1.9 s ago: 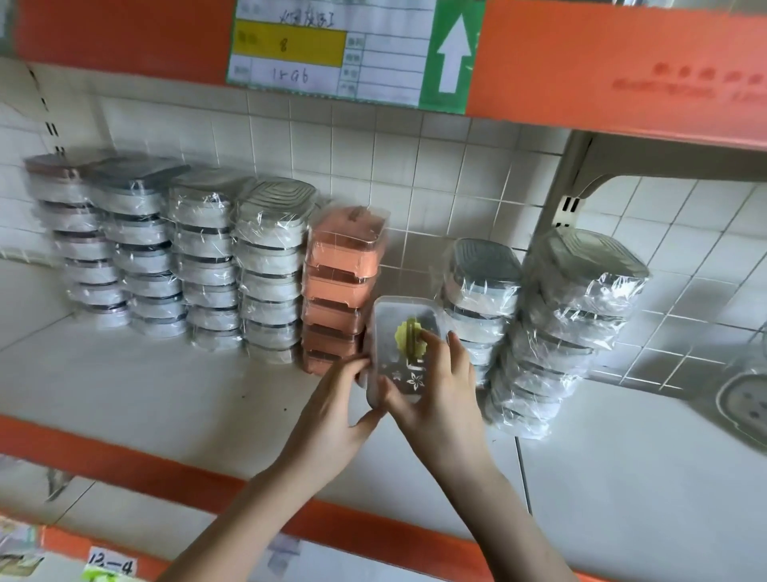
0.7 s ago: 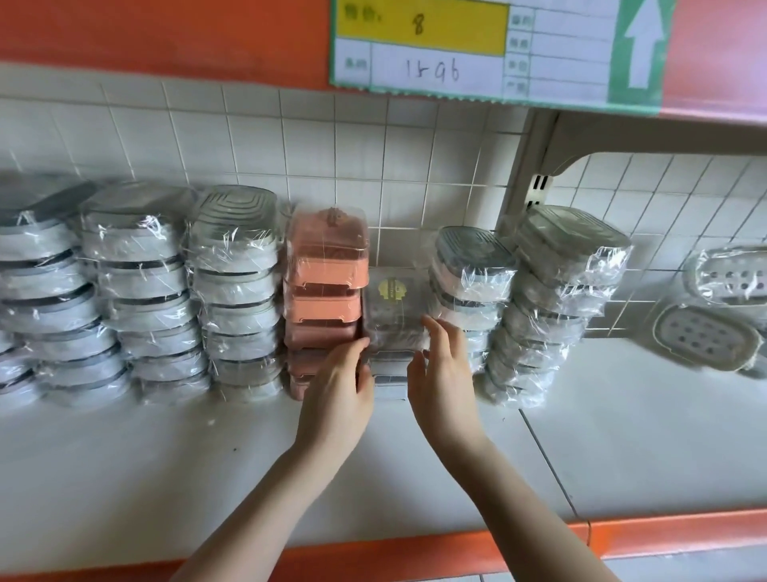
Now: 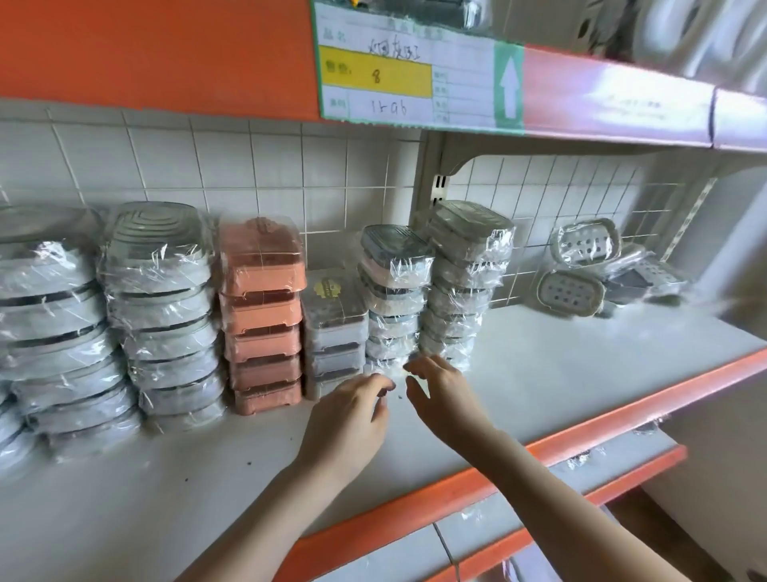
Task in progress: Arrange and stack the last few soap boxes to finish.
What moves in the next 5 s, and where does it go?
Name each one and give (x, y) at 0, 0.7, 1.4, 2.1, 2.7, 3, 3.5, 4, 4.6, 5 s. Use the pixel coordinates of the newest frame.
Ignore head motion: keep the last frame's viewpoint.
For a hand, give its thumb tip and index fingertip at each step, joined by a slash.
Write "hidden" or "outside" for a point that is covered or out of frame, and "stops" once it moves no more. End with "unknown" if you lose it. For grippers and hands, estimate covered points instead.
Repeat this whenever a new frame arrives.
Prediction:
wrapped white soap box with green lid: (585, 242) (585, 242) (585, 242) (585, 242) (585, 242) (588, 241) (576, 243) (594, 235) (558, 266) (543, 332)
wrapped white soap box with green lid: (626, 258) (626, 258) (626, 258) (626, 258) (626, 258) (626, 258) (624, 249) (626, 248) (630, 248) (629, 302)
left hand: (380, 394)/(394, 380) (553, 375)/(562, 370) (666, 378)/(666, 375) (612, 328)/(611, 324) (574, 276)/(561, 262) (595, 272)/(583, 226) (576, 268)/(577, 224) (603, 252)/(585, 230) (557, 259)/(551, 270) (536, 314)/(534, 325)
right hand: (409, 377)/(405, 364) (610, 374)/(609, 365) (745, 391)/(742, 383) (668, 329)/(671, 326) (644, 270)/(648, 265) (633, 259)/(644, 257) (623, 252)/(623, 257) (607, 257)/(595, 251) (608, 247)/(605, 236) (596, 300)/(586, 282)

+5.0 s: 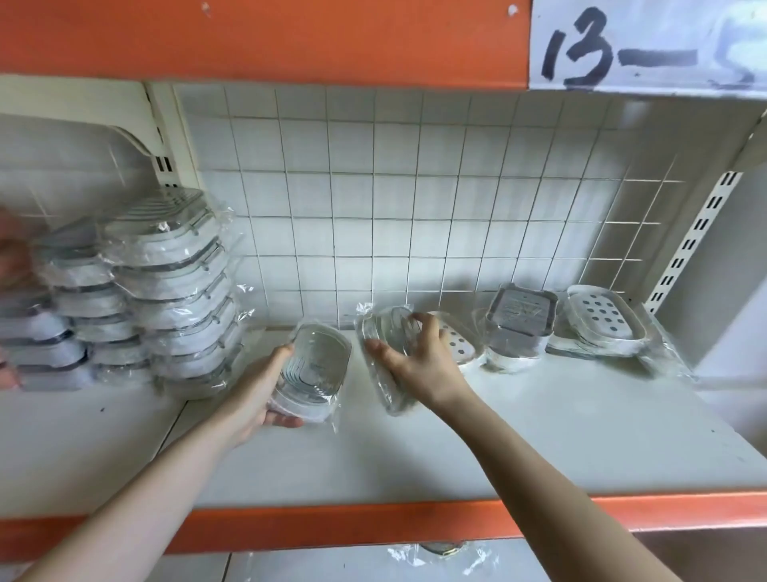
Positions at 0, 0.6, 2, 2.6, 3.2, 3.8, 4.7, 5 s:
wrapped white soap box with green lid: (312, 371) (295, 405) (251, 392) (226, 384) (175, 372) (186, 351) (227, 347) (230, 332)
wrapped white soap box with green lid: (391, 354) (384, 407) (336, 393) (309, 388) stops
left hand: (295, 346)/(303, 360) (266, 391)/(259, 403) (296, 399)/(259, 399) (259, 409)/(247, 383) (215, 390)/(230, 351) (189, 350)/(208, 327) (265, 409)/(261, 385) (255, 404)/(261, 383)
right hand: (368, 342)/(410, 314) (354, 405)/(397, 366) (327, 410)/(357, 374) (269, 398)/(278, 376) (257, 393)/(275, 314) (274, 351)/(297, 325) (279, 389)/(277, 359) (282, 367)/(285, 350)

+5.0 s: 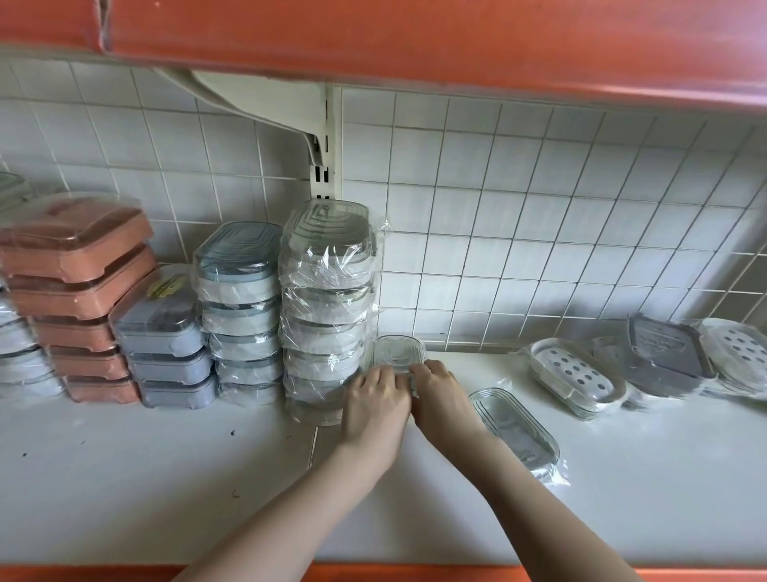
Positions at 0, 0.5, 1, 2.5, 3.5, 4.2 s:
wrapped white soap box with green lid: (398, 362) (400, 363) (408, 391) stops
wrapped white soap box with green lid: (516, 432) (516, 432) (511, 433) (413, 350) (401, 349) (401, 349)
left hand: (386, 434)/(395, 412) (395, 436)/(391, 402) (468, 464)/(466, 434) (393, 381)/(383, 342) (502, 389)/(508, 362) (624, 398)/(595, 372)
right hand: (416, 395)/(412, 376) (433, 400)/(422, 373) (485, 463)/(518, 414) (412, 378)/(432, 340) (558, 375)/(563, 354) (642, 350)/(697, 357)

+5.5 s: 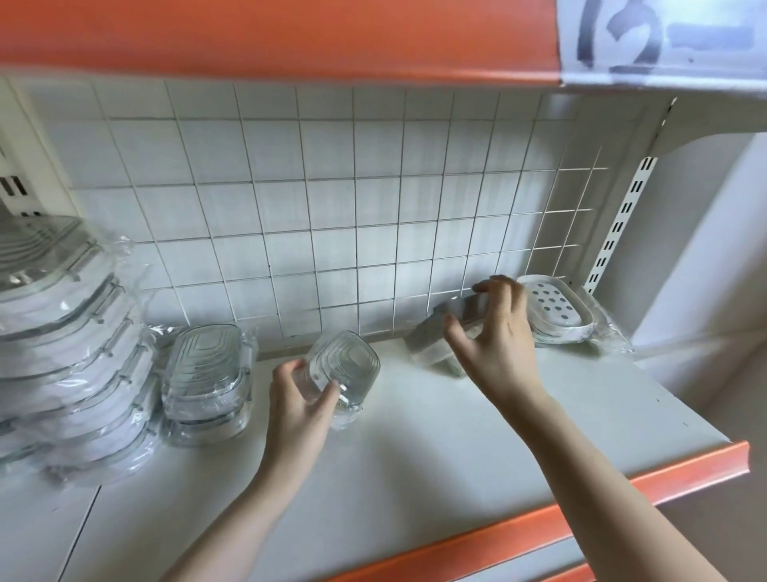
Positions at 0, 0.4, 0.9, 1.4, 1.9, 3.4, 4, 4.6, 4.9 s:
wrapped white soap box with green lid: (339, 374) (326, 391) (336, 393) (337, 387) (269, 450) (109, 545) (168, 418) (190, 348) (187, 346)
gray soap box with yellow label: (453, 326) (434, 388) (434, 450) (426, 455) (386, 452) (299, 474) stops
left hand: (340, 382)/(309, 359) (317, 411)/(295, 403) (348, 382)/(325, 350) (363, 392)/(325, 366) (284, 474)/(250, 441) (95, 555)/(86, 546) (130, 484)/(129, 407) (174, 395)/(150, 349) (174, 399)/(147, 351)
right hand: (445, 314)/(475, 288) (415, 335)/(444, 348) (403, 370)/(420, 371) (386, 428)/(423, 382) (344, 425)/(383, 378) outside/(181, 477) (155, 492)/(237, 369) (204, 372)/(211, 341) (201, 366)/(213, 338)

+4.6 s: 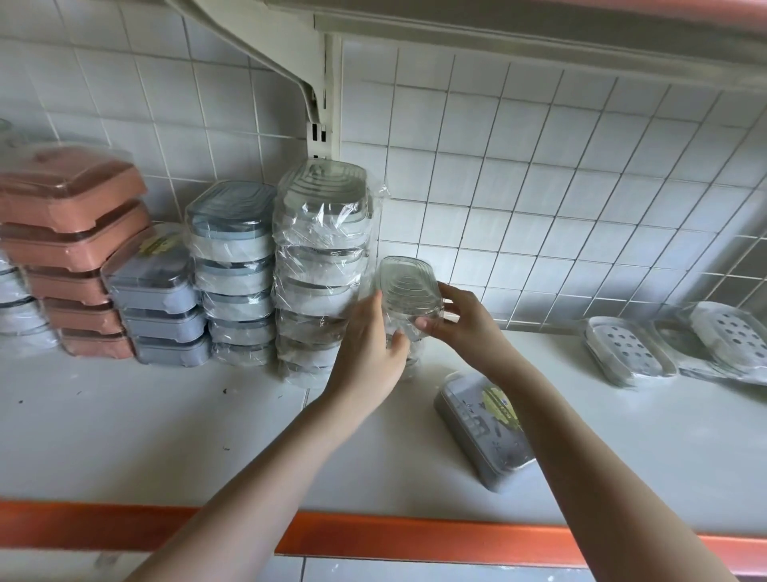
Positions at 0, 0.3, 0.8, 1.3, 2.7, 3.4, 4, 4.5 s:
gray soap box with yellow label: (488, 426) (488, 426) (488, 426) (485, 425) (127, 402) (73, 291) (122, 243) (152, 238)
left hand: (395, 331)/(377, 288) (390, 334)/(371, 290) (381, 382)/(387, 353) (368, 410)/(380, 390) outside (19, 385)/(24, 310) (72, 308)/(56, 241) (90, 264)/(89, 238)
right hand: (413, 319)/(415, 293) (408, 313)/(414, 291) (466, 363)/(474, 349) (469, 441)/(506, 389) (60, 447)/(164, 366) outside/(85, 269) (79, 305)/(93, 229) (127, 262)/(134, 233)

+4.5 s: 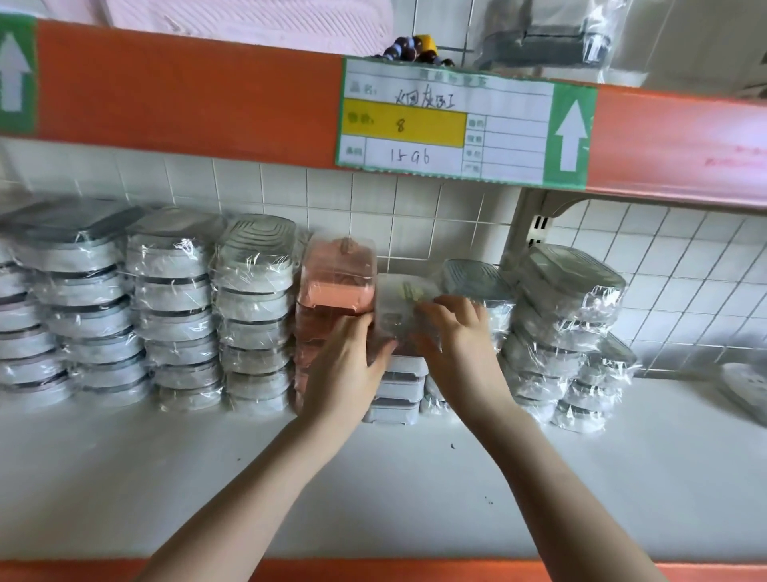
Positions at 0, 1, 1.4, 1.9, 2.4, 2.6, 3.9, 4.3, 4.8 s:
left hand: (392, 339)/(377, 315) (400, 405)/(414, 392) (488, 464)/(503, 456) (719, 521)/(727, 512) outside outside outside outside outside
right hand: (418, 336)/(419, 310) (435, 391)/(429, 375) (556, 478)/(554, 459) outside outside outside outside outside outside

